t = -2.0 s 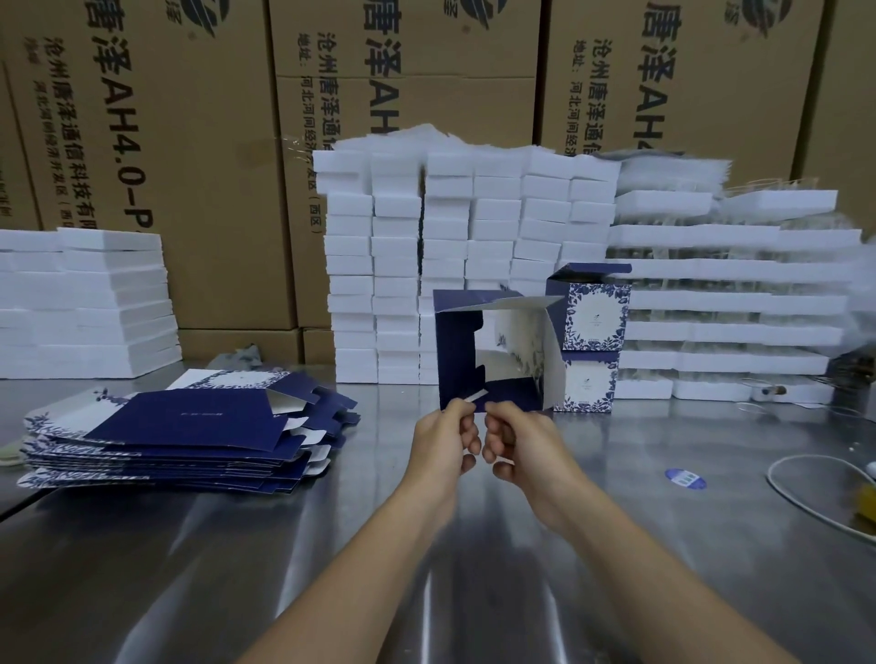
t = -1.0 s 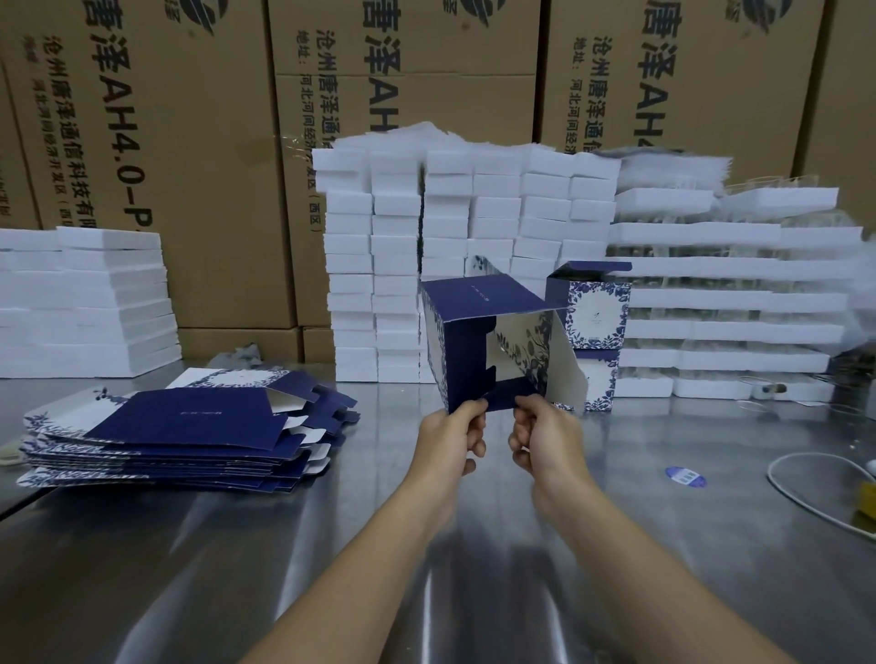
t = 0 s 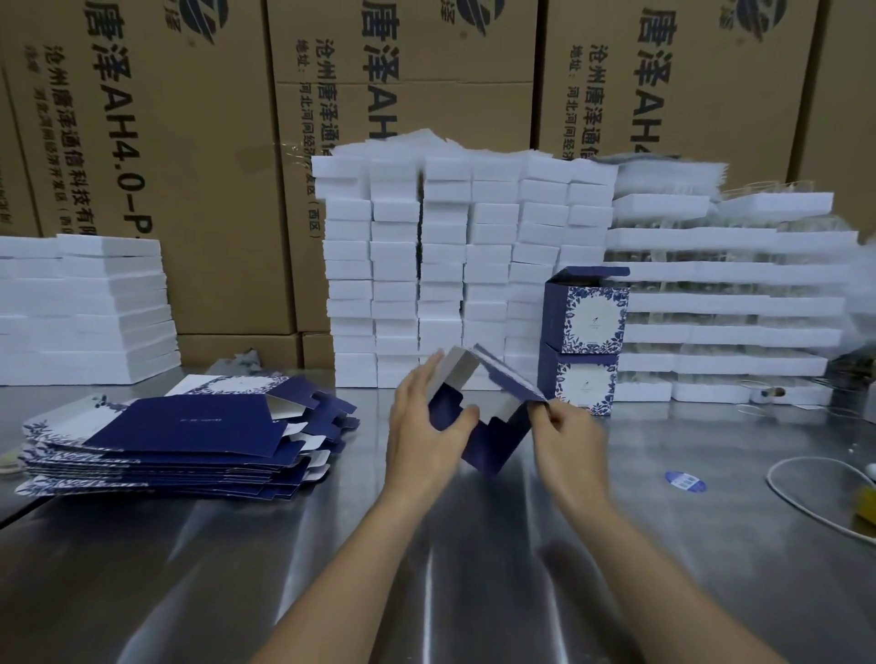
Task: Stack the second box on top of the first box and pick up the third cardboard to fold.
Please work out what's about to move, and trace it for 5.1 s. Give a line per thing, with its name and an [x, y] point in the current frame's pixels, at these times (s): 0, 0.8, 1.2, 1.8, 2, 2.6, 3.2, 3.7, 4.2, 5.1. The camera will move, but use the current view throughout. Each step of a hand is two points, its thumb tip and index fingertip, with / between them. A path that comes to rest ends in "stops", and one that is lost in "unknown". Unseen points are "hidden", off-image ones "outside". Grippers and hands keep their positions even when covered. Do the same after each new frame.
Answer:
navy floral cardboard box: [482, 408] [440, 405] [423, 370] [466, 350] [459, 354] [470, 348] [514, 351] [510, 347] [482, 335] [487, 446]
left hand: [476, 405]/[442, 348] [407, 407]/[393, 402] [435, 399]/[435, 402] [485, 403]/[487, 427] [479, 404]/[483, 431] [472, 407]/[470, 435] [480, 408]/[474, 435] [485, 401]/[490, 439] [470, 392]/[467, 430] [448, 416]/[440, 375]
right hand: [540, 408]/[548, 440] [470, 413]/[491, 405] [477, 404]/[471, 444] [497, 413]/[487, 426] [490, 409]/[482, 426] [497, 416]/[502, 432] [474, 419]/[484, 443] [482, 413]/[494, 443] [499, 397]/[498, 430] [528, 436]/[527, 389]

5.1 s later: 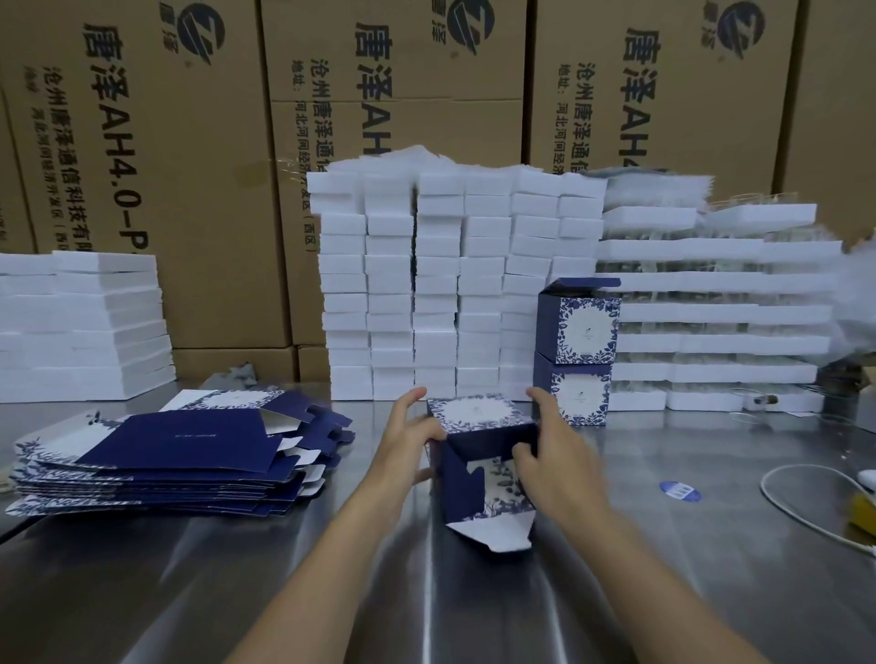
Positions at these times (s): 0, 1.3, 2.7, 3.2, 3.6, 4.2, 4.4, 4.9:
navy floral cardboard box: [482, 459] [468, 437] [460, 384] [465, 374] [477, 383] [458, 374] [461, 378] [501, 384]
left hand: [442, 429]/[435, 387] [418, 445]/[424, 387] [438, 417]/[417, 377] [450, 408]/[422, 371] [427, 410]/[435, 370] [442, 439]/[406, 355] [439, 439]/[418, 343] [503, 440]/[497, 377]
right hand: [523, 447]/[521, 401] [513, 440]/[511, 403] [473, 418]/[499, 421] [494, 398]/[530, 380] [526, 388]/[530, 378] [461, 425]/[500, 369] [477, 408]/[504, 368] [496, 413]/[537, 414]

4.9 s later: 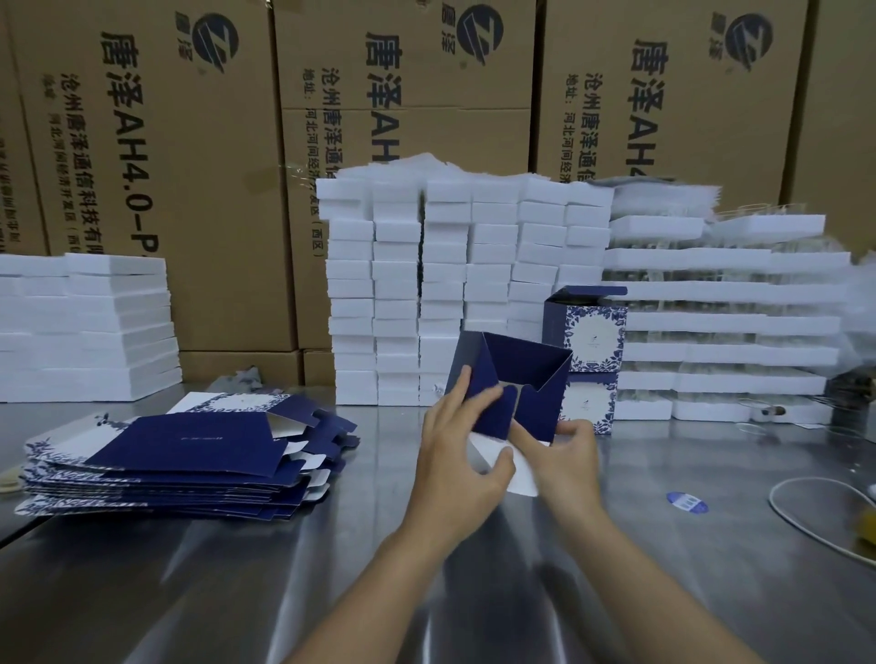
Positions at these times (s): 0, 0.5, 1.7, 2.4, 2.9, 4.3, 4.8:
navy floral cardboard box: [508, 392] [499, 401] [465, 392] [485, 393] [494, 394] [489, 378] [496, 381]
left hand: [509, 448]/[504, 385] [491, 423]/[485, 394] [424, 409]/[419, 384] [458, 417]/[438, 383] [461, 429]/[447, 397] [465, 430]/[460, 454] [459, 430]/[455, 446]
right hand: [502, 420]/[543, 422] [493, 433]/[518, 447] [479, 436]/[480, 402] [510, 422]/[519, 407] [525, 425]/[530, 422] [487, 435]/[493, 456] [514, 434]/[517, 449]

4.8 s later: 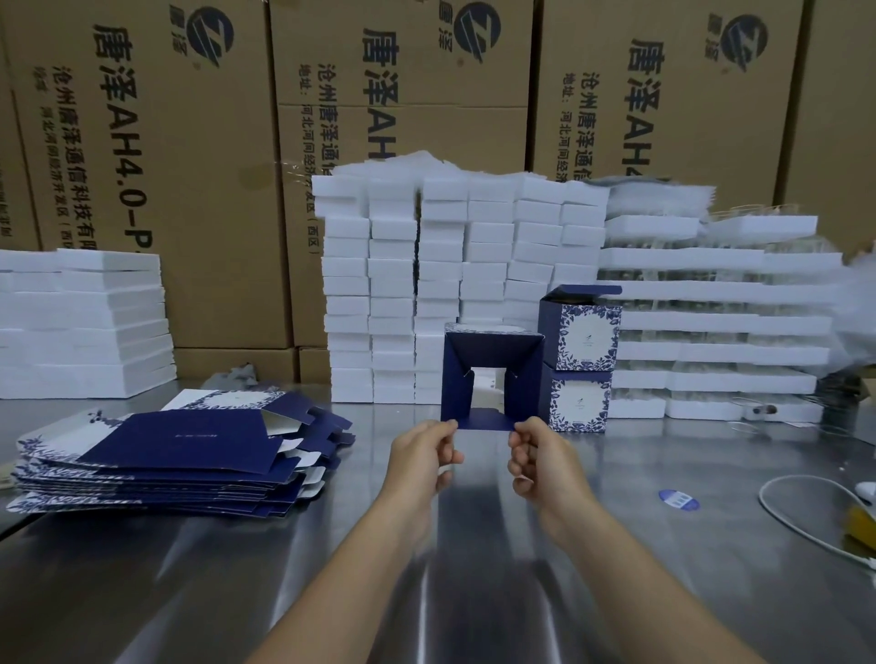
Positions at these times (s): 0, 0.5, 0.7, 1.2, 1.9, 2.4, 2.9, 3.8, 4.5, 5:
navy floral cardboard box: [491, 379] [481, 364] [483, 360] [482, 366] [473, 356] [472, 362] [474, 352] [466, 360] [474, 369] [477, 376]
left hand: [453, 428]/[449, 444] [446, 416]/[450, 434] [449, 421]/[453, 442] [476, 425]/[468, 454] [453, 412]/[442, 437] [441, 405]/[434, 428] [461, 410]/[454, 436] [465, 413]/[452, 445] [454, 409]/[444, 437] [466, 423]/[457, 444]
right hand: [509, 432]/[511, 447] [499, 413]/[496, 435] [491, 422]/[489, 440] [478, 428]/[481, 450] [499, 409]/[495, 433] [492, 408]/[490, 434] [490, 409]/[483, 430] [477, 414]/[471, 433] [491, 416]/[484, 435] [471, 423]/[468, 442]

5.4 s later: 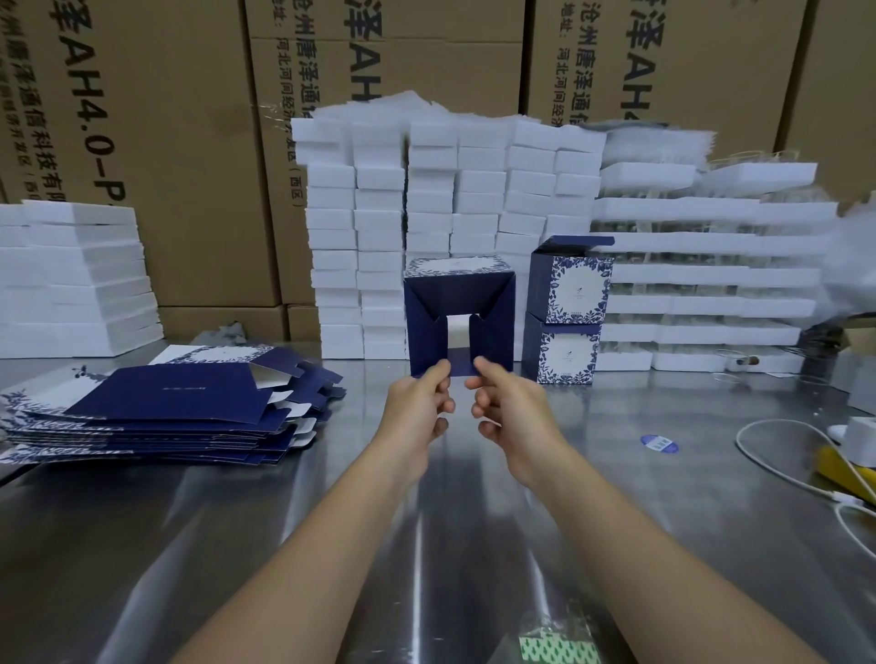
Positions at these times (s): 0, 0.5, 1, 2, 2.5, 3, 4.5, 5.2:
navy floral cardboard box: [460, 318] [475, 315] [470, 344] [466, 393] [459, 392] [459, 400] [449, 393] [457, 368]
left hand: [448, 367]/[447, 389] [438, 366]/[441, 393] [424, 354]/[421, 347] [436, 364]/[425, 403] [431, 358]/[428, 384] [421, 376]/[423, 397] [446, 396]/[411, 364] [391, 328]/[414, 340]
right hand: [472, 366]/[465, 386] [489, 359]/[513, 338] [500, 374]/[489, 398] [496, 367]/[499, 376] [487, 369]/[490, 375] [494, 390]/[494, 384] [470, 415]/[481, 384] [496, 382]/[492, 353]

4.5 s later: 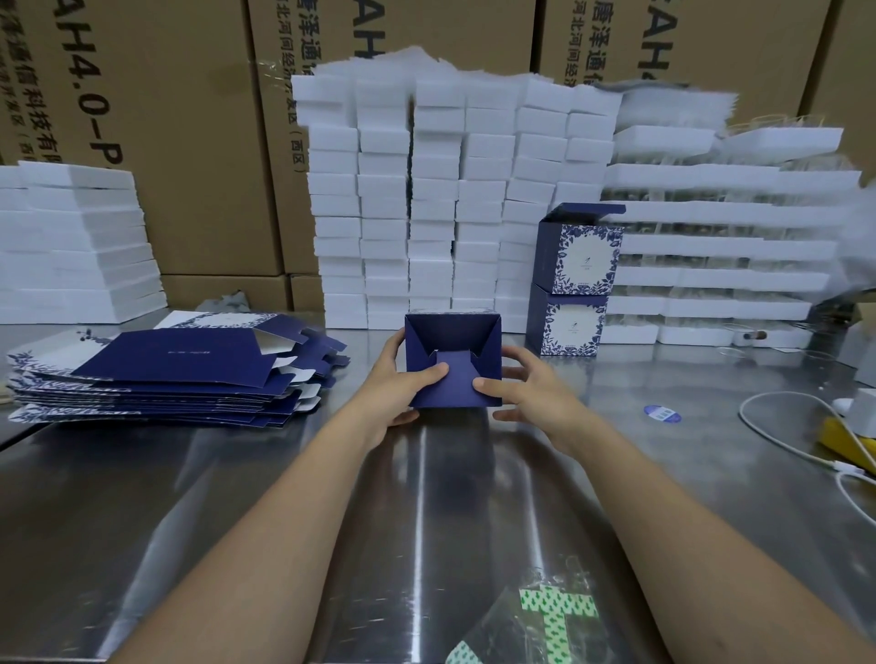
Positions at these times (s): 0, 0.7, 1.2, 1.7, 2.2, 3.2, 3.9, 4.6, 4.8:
navy floral cardboard box: [453, 360] [462, 335] [451, 329] [466, 337] [456, 356] [498, 359] [511, 369] [492, 324] [488, 332]
left hand: [450, 363]/[416, 332] [396, 292]/[419, 307] [428, 328]/[416, 300] [411, 306]/[408, 327] [383, 311]/[386, 328] [451, 316]/[444, 335] [470, 328]/[485, 332] [459, 317]/[440, 283] [463, 337]/[444, 306]
right hand: [474, 382]/[486, 353] [502, 349]/[497, 321] [464, 350]/[490, 327] [514, 318]/[517, 348] [539, 318]/[533, 336] [486, 377]/[484, 364] [473, 389]/[466, 372] [457, 339]/[476, 285] [475, 350]/[466, 306]

